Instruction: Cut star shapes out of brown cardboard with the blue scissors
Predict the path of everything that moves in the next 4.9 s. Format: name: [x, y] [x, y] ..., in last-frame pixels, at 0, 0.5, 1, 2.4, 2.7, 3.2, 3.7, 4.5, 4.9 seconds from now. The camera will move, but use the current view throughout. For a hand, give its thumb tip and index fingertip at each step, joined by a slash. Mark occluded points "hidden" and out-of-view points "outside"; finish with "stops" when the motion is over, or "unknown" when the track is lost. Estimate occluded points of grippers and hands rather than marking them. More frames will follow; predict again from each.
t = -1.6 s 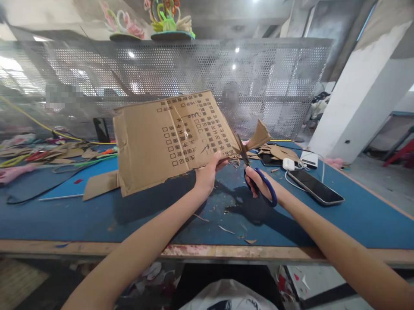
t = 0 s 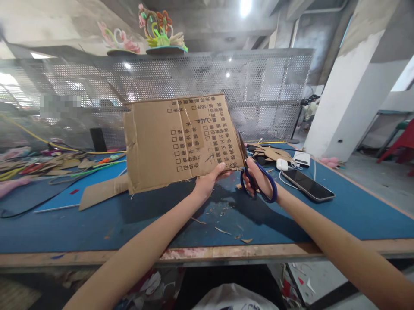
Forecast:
large printed cardboard sheet: [182, 142] [191, 145] [198, 147] [171, 125] [152, 126] [197, 121] [198, 126] [193, 137] [194, 137]
blue-handled scissors: [252, 171] [252, 171] [261, 159] [249, 185] stops
brown cardboard star: hidden hidden hidden [205, 172] [231, 157] [226, 162] [228, 162] [230, 160] [231, 159]
left hand: [226, 164]/[224, 160] [229, 166]/[228, 163] [231, 169]/[227, 162] [202, 154]/[196, 150] [199, 150]/[196, 148] [215, 157]/[219, 161] [221, 163]/[222, 163] [225, 170]/[224, 163] [225, 166]/[224, 164]
right hand: [247, 157]/[248, 181] [248, 154]/[244, 176] [256, 148]/[251, 167] [209, 178]/[209, 174] [231, 162]/[233, 169] [227, 166]/[230, 172] [231, 163]/[238, 166] [233, 159]/[241, 157] [226, 164]/[231, 161]

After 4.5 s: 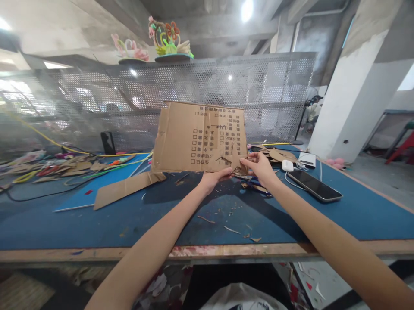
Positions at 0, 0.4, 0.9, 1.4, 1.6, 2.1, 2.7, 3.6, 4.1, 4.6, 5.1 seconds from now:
large printed cardboard sheet: [202, 139] [202, 138] [200, 147] [201, 145] [198, 144] [198, 143] [182, 148] [192, 142] [196, 144] [197, 142] [187, 149]
brown cardboard star: [237, 161] [238, 160] [239, 160] [237, 160] [236, 160] [236, 158] [245, 145] [235, 158] [235, 157] [236, 160] [244, 144]
left hand: [233, 170]/[231, 164] [233, 167]/[231, 165] [233, 170]/[229, 160] [235, 173]/[230, 159] [234, 171]/[233, 161] [231, 167]/[231, 163] [226, 161]/[232, 159] [232, 166]/[235, 163] [232, 166]/[234, 164] stops
right hand: [240, 159]/[248, 157] [233, 164]/[238, 162] [235, 163]/[240, 161] [234, 164]/[239, 160] [234, 165]/[238, 161] [244, 157]/[248, 153] [249, 151]/[249, 153] [240, 159]/[244, 159] [238, 160]/[241, 159] [245, 158]/[242, 154] [247, 153]/[249, 152]

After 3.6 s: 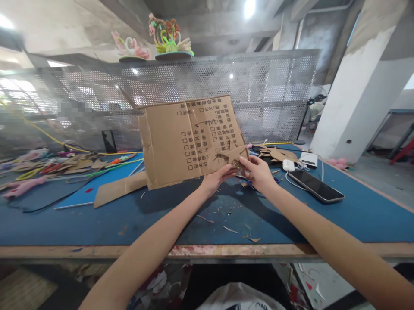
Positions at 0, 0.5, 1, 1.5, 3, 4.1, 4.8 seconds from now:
large printed cardboard sheet: [191, 140] [195, 142] [196, 141] [186, 148] [206, 140] [220, 151] [214, 148]
brown cardboard star: [234, 157] [234, 156] [235, 159] [244, 143] [240, 160] [249, 162] [246, 153]
left hand: [232, 165]/[235, 162] [231, 165]/[234, 163] [229, 163]/[233, 163] [229, 163]/[232, 162] [237, 172]/[239, 168] [219, 162]/[219, 159] [212, 158]/[210, 153]
right hand: [239, 158]/[243, 158] [237, 159]/[241, 158] [245, 157]/[242, 153] [246, 153]/[248, 151] [241, 156]/[243, 156] [251, 157]/[253, 159] [255, 162]/[262, 166]

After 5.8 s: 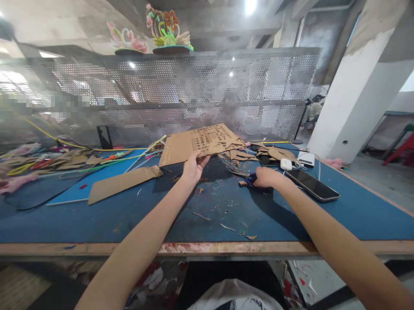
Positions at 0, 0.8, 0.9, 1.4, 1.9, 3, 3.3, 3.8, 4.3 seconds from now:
large printed cardboard sheet: [199, 144] [197, 145] [199, 145] [202, 149] [200, 149] [207, 146] [205, 147] [203, 147] [191, 154]
blue-handled scissors: [253, 180] [247, 169] [245, 170] [238, 171] hidden hidden [236, 170] [235, 170] [231, 174]
brown cardboard star: [232, 142] [228, 142] [230, 141] [234, 148] [232, 150] [238, 149] [236, 146] [235, 144] [228, 151]
left hand: [200, 152]/[198, 149] [198, 151]/[196, 148] [200, 151]/[198, 148] [207, 156]/[205, 150] [207, 158]/[205, 154] [208, 156]/[203, 148] [206, 157]/[202, 152] [209, 159]/[209, 158] [213, 157]/[212, 167]
right hand: [254, 185]/[254, 179] [241, 163]/[249, 180] [240, 160]/[247, 181] [235, 158]/[238, 182] unknown

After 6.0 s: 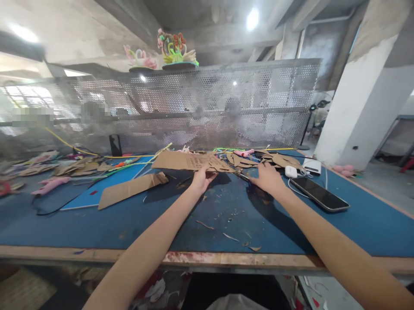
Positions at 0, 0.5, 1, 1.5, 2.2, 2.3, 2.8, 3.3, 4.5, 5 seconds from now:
large printed cardboard sheet: [191, 161] [206, 153] [210, 151] [209, 146] [207, 145] [206, 145] [210, 128] [213, 125] [191, 127] [186, 128]
blue-handled scissors: [252, 181] [262, 190] [262, 190] [262, 190] [262, 190] [262, 190] [262, 190] [262, 190] [255, 188] [258, 177]
brown cardboard star: [219, 164] [236, 165] [239, 163] [239, 164] [237, 164] [237, 164] [228, 171] [228, 172] [204, 162] [201, 160]
left hand: [210, 166]/[210, 165] [221, 168]/[226, 165] [223, 167]/[228, 165] [221, 166]/[227, 164] [218, 162]/[224, 162] [220, 163]/[224, 162] [232, 166]/[229, 161] [229, 166]/[227, 161] [204, 153]/[200, 151] [200, 152]/[196, 151]
right hand: [250, 179]/[253, 171] [242, 168]/[236, 166] [245, 163]/[244, 162] [244, 164]/[244, 164] [242, 163]/[242, 163] [242, 164]/[242, 163] [233, 174]/[235, 171] [234, 170]/[235, 177] [258, 193]/[261, 186] [256, 182]/[260, 181]

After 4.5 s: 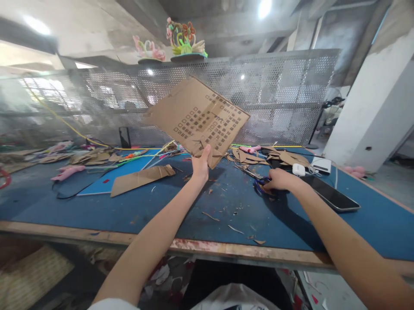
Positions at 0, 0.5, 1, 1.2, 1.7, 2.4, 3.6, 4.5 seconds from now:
large printed cardboard sheet: [199, 119] [193, 120] [210, 114] [218, 112] [224, 111] [231, 107] [233, 109] [236, 111]
blue-handled scissors: [261, 183] [264, 172] [254, 168] [256, 170] [255, 171] [255, 170] [258, 172] [253, 174]
brown cardboard star: [210, 155] [207, 153] [217, 152] [220, 152] [220, 151] [228, 154] stops
left hand: [211, 145]/[207, 144] [207, 145]/[203, 143] [216, 146]/[213, 143] [220, 147]/[216, 144] [220, 147]/[217, 142] [227, 150]/[223, 137] [230, 156]/[225, 145] [230, 159]/[226, 146]
right hand: [263, 187]/[267, 181] [262, 177]/[265, 176] [247, 165]/[249, 179] [247, 166]/[249, 180] [244, 168]/[258, 180] [248, 162]/[257, 183] [250, 162]/[252, 186] [241, 167]/[245, 186]

